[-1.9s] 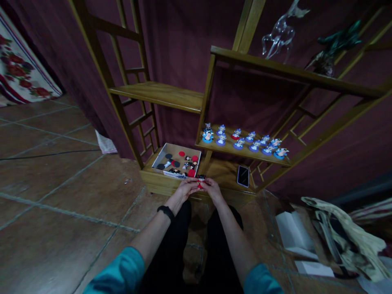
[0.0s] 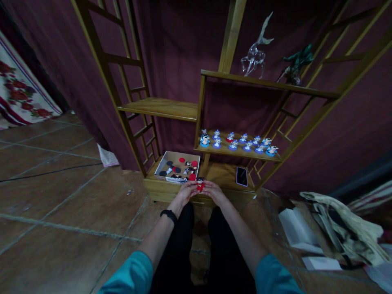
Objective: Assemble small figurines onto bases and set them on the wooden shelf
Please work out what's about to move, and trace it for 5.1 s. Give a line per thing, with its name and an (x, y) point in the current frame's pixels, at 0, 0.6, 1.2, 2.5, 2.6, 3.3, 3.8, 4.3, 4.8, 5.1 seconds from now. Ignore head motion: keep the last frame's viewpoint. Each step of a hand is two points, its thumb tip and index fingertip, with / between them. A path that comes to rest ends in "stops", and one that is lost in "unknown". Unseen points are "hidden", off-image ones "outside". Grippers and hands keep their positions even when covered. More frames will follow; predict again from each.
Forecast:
left hand: (199, 186)/(198, 184) (201, 190)/(199, 182) (204, 192)/(200, 184) (201, 193)/(201, 187) stops

